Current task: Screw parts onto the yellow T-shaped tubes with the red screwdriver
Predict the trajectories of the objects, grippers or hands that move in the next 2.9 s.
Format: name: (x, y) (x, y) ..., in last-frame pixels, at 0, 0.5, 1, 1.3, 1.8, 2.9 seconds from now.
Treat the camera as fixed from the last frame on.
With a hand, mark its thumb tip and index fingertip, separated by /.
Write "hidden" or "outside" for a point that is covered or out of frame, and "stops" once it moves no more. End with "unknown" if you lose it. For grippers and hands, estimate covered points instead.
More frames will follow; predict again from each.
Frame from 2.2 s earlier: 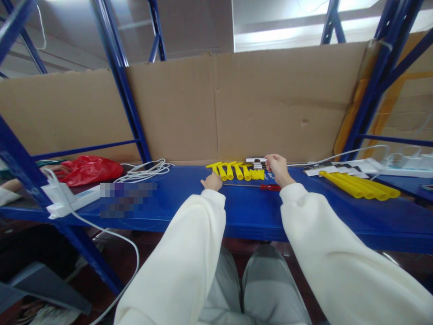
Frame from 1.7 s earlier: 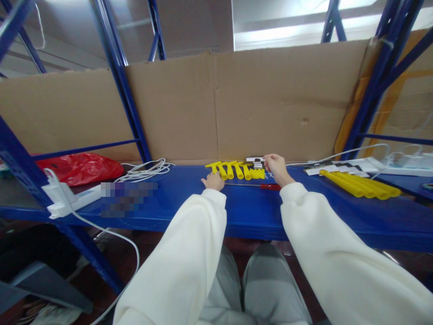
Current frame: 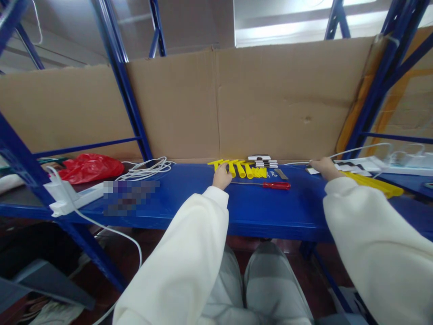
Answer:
yellow T-shaped tube: hidden (335, 176) (329, 156) (288, 143) (252, 166) (245, 171)
black and white packaging card: (315, 171) (321, 169) (319, 146) (277, 132) (242, 158) (243, 163)
left hand: (226, 172)/(228, 162) (226, 172)/(229, 164) (227, 172)/(230, 163) (228, 170)/(230, 161) (236, 167)/(236, 163) (233, 156)/(233, 158)
right hand: (309, 164)/(308, 164) (327, 174)/(334, 175) (322, 159)/(326, 156) (285, 147)/(288, 142) (252, 171)/(251, 165) (244, 161)/(251, 164)

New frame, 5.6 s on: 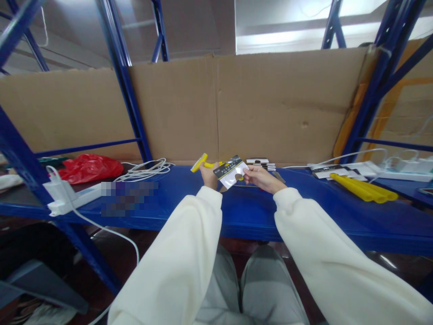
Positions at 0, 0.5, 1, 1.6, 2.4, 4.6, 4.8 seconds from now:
yellow T-shaped tube: hidden (219, 169) (223, 173) (226, 173) (226, 175) (227, 179) (225, 180)
black and white packaging card: (231, 171) (257, 157) (260, 157) (256, 163) (258, 162) (264, 161) (265, 161)
right hand: (240, 170)/(244, 173) (265, 156)/(269, 155) (268, 156)/(267, 154) (259, 167)/(257, 163) (258, 168)/(256, 163) (270, 164)/(268, 161) (273, 165)/(270, 165)

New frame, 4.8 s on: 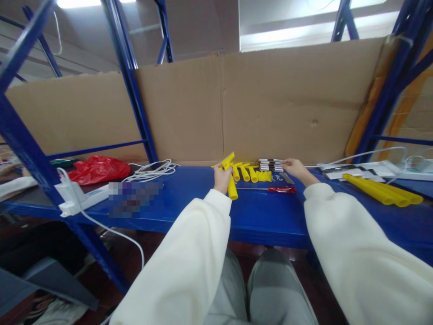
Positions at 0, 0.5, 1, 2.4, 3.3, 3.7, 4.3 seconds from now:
red screwdriver: (270, 190) (270, 189) (272, 185) (279, 169) (279, 169) (278, 168) (276, 170)
left hand: (232, 170)/(224, 162) (232, 168)/(234, 168) (232, 167)/(234, 166) (237, 173)/(239, 173) (237, 173)/(238, 173) (237, 176)/(238, 174) (235, 178)/(236, 178)
right hand: (280, 165)/(277, 165) (268, 189)/(271, 190) (272, 188)/(273, 185) (281, 170)/(282, 168) (280, 170)/(281, 168) (283, 169)/(280, 167) (279, 170)/(276, 170)

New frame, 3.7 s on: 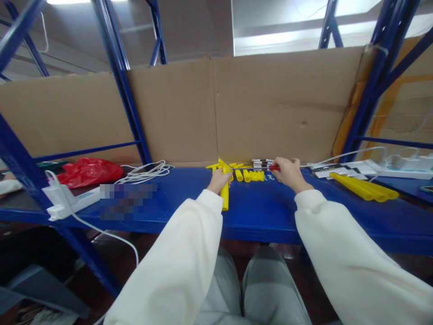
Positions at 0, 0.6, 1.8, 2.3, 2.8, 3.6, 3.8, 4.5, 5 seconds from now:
red screwdriver: (271, 168) (268, 171) (273, 177) (274, 179) stops
left hand: (231, 176)/(231, 174) (229, 179)/(230, 178) (234, 185)/(234, 186) (234, 185)/(234, 186) (234, 185)/(233, 186) (235, 185)/(233, 186) (234, 183)/(234, 184) stops
right hand: (274, 169)/(272, 167) (270, 170)/(268, 170) (278, 176)/(276, 176) (277, 181)/(275, 181) (276, 182)/(275, 182) stops

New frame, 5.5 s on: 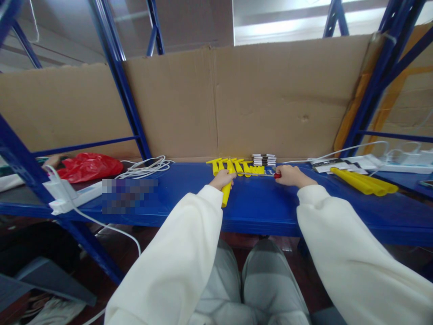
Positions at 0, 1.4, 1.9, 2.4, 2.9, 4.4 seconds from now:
red screwdriver: (275, 175) (275, 175) (277, 175) (266, 181) (262, 179) (262, 179)
left hand: (236, 176)/(236, 178) (235, 176)/(234, 180) (234, 174)/(234, 178) (236, 175)/(236, 178) (243, 177)/(243, 180) (247, 179)/(246, 181)
right hand: (277, 177)/(275, 176) (278, 177)/(276, 176) (280, 178)/(278, 176) (269, 184)/(268, 182) (252, 172)/(252, 172) (252, 172)/(251, 176)

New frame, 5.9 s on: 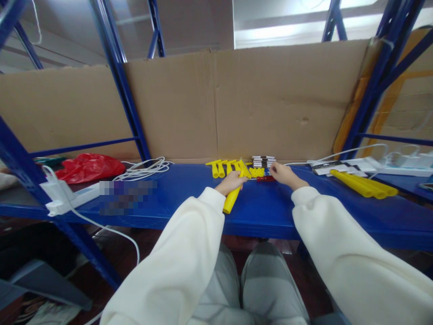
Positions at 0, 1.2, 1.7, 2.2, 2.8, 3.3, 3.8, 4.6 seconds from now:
yellow T-shaped tube: (235, 190) (249, 184) (258, 181) (230, 175) (224, 183) stops
red screwdriver: (259, 179) (259, 179) (259, 179) (259, 179) (259, 179) (259, 179) (259, 179) (275, 161)
left hand: (245, 181)/(244, 183) (257, 175)/(257, 176) (264, 170)/(266, 168) (237, 165)/(236, 161) (229, 171)/(227, 165) (229, 170)/(226, 164) (229, 170)/(226, 165) (226, 169)/(223, 162)
right hand: (272, 170)/(270, 172) (277, 175)/(272, 176) (275, 176)/(270, 177) (267, 176)/(262, 182) (270, 171)/(264, 179) (270, 171)/(265, 177) unknown

